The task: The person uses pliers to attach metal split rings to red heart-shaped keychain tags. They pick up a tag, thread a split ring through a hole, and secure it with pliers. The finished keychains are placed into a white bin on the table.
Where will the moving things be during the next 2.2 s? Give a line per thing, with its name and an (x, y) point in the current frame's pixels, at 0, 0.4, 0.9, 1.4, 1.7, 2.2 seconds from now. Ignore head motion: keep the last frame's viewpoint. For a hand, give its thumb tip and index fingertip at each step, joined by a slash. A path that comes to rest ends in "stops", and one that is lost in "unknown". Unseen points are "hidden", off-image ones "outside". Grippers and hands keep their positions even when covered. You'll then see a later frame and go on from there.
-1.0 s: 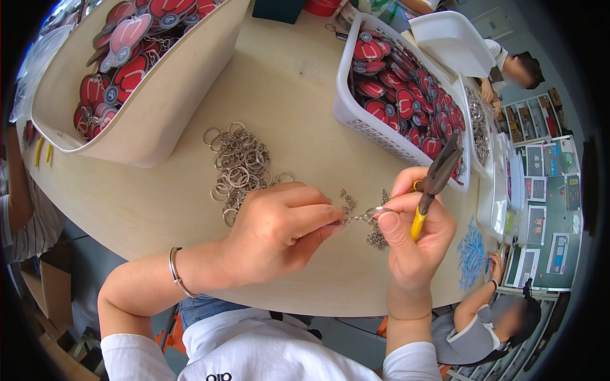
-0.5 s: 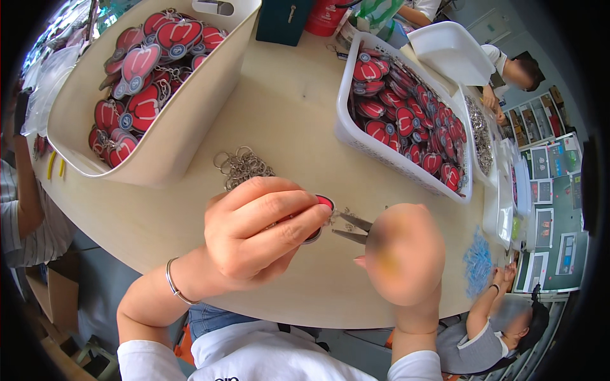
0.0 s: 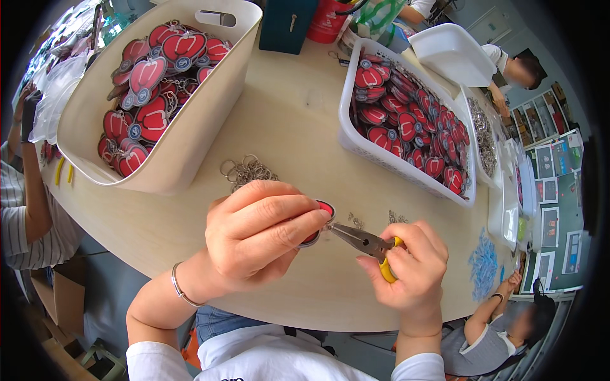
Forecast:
yellow-handled pliers: (374, 247) (375, 250) (368, 254) (365, 258) (365, 262) (369, 274)
red heart-shaped keychain tag: (313, 221) (313, 226) (306, 224) (305, 234) (305, 238) (308, 251)
left hand: (294, 227)/(323, 212) (299, 227)/(325, 216) (281, 227)/(311, 215) (271, 242)/(311, 227) (273, 244)/(311, 233) (287, 248)/(318, 254)
right hand: (361, 263)/(389, 263) (358, 265)/(387, 265) (347, 269)/(377, 271) (342, 274)/(371, 271) (341, 275)/(372, 277) (348, 288)/(387, 290)

